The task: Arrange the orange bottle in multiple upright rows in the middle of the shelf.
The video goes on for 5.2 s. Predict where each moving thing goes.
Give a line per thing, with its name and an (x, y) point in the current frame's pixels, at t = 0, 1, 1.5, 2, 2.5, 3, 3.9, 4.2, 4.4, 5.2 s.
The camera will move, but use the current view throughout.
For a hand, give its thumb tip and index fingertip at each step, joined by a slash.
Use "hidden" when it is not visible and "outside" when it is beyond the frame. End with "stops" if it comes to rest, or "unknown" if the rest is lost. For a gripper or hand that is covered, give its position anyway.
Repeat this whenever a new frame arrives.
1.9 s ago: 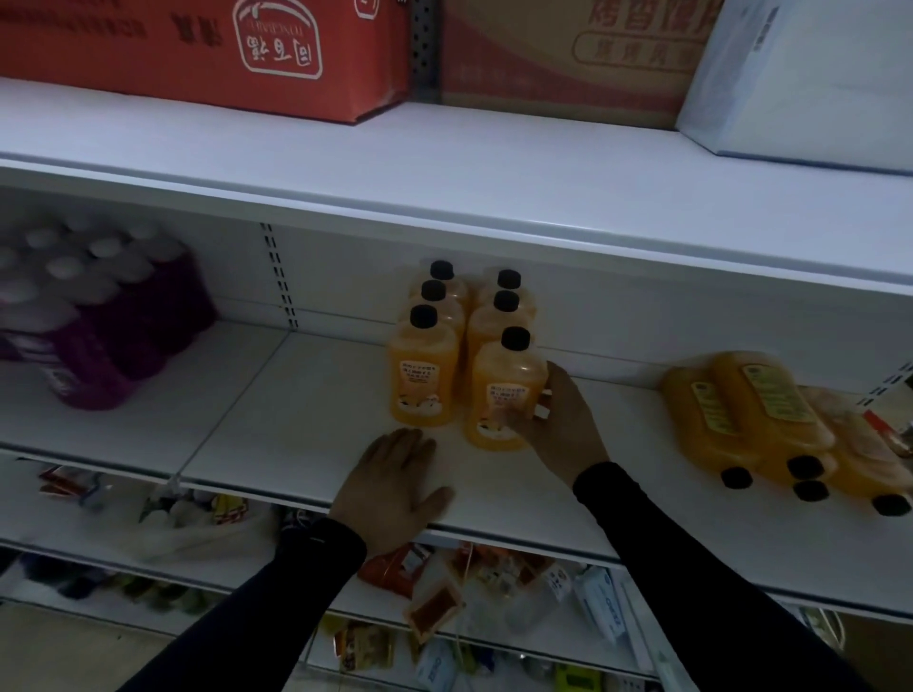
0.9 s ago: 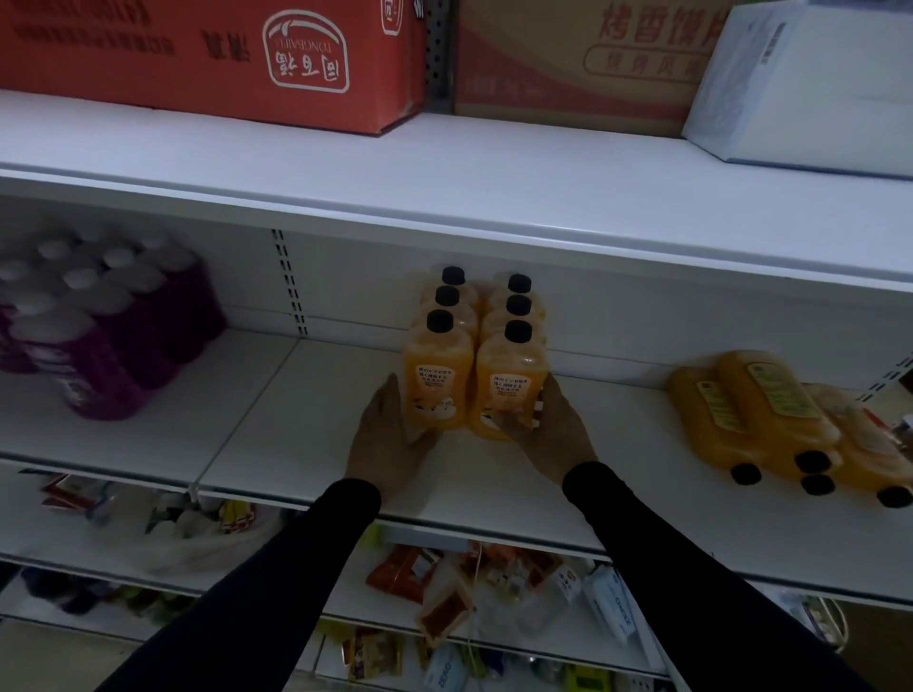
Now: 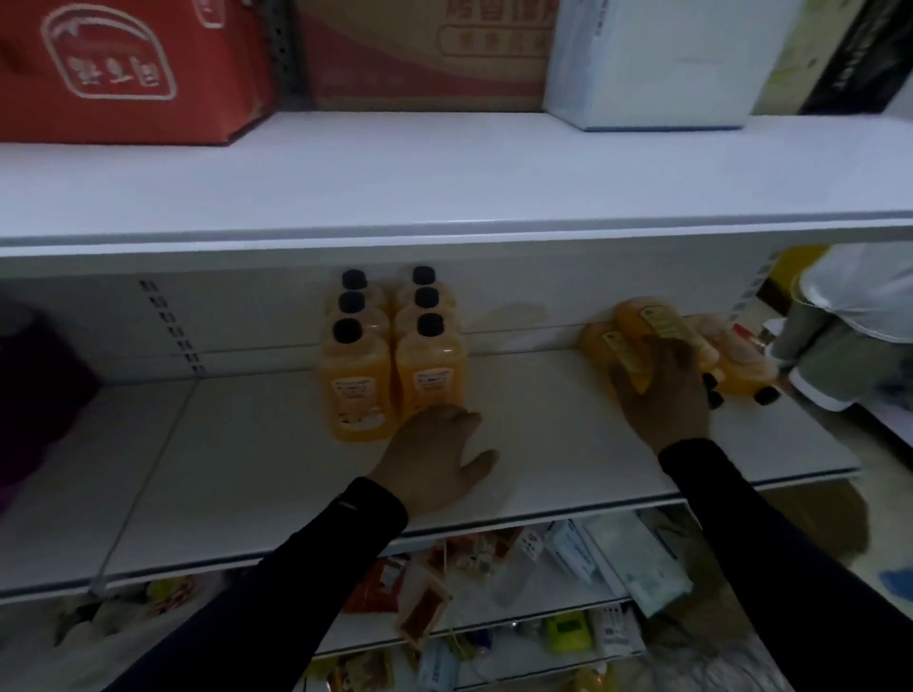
orange juice bottle with black cap: (665, 337) (699, 363) (565, 359) (523, 336) (499, 318) (498, 292) stops
orange juice bottle with black cap: (613, 354) (613, 354) (613, 354) (613, 354) (613, 354) (620, 362) (556, 389) (515, 355) (498, 343) (493, 328)
orange juice bottle with black cap: (706, 385) (706, 385) (706, 385) (706, 385) (706, 385) (706, 385) (706, 385) (706, 385) (706, 385) (688, 352)
left hand: (496, 448)/(479, 406) (648, 406)/(617, 373) (553, 448)/(503, 403) (552, 463)/(506, 415) (549, 463)/(503, 416) (549, 462)/(503, 417) (552, 433)/(520, 391) (540, 477)/(501, 427) (541, 476)/(501, 427) (544, 460)/(512, 417)
right hand: (612, 368)/(646, 342) (704, 315)/(679, 327) (544, 364)/(540, 307) (507, 370)/(518, 343) (484, 350)/(504, 321) (606, 397)/(625, 349) (565, 397)/(555, 335) (519, 357)/(521, 304) (500, 340)/(508, 291) (655, 378)/(694, 343)

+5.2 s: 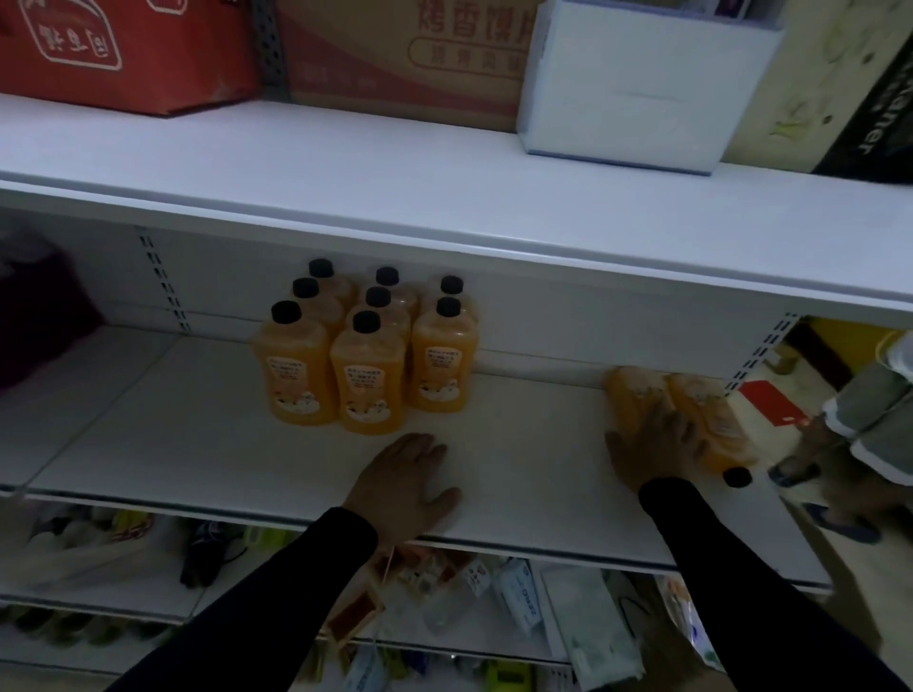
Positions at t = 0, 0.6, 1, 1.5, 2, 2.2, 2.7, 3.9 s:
orange juice bottle with black cap: (642, 407) (530, 437) (454, 420) (451, 416) (463, 403) (448, 387) (440, 383) (441, 366)
orange juice bottle with black cap: (712, 422) (712, 422) (712, 422) (712, 422) (712, 422) (712, 422) (712, 422) (639, 469)
left hand: (457, 483)/(444, 433) (507, 468)/(494, 409) (451, 464)/(437, 410) (469, 475)/(432, 403) (445, 458)/(433, 444) (421, 498)/(401, 445) (421, 497)/(400, 444) (642, 507)/(642, 456)
right hand: (614, 429)/(667, 401) (527, 454)/(536, 403) (442, 432)/(459, 360) (442, 376)/(455, 344) (457, 412)/(472, 349) (439, 395)/(468, 338) (431, 391)/(471, 331) (668, 461)/(671, 392)

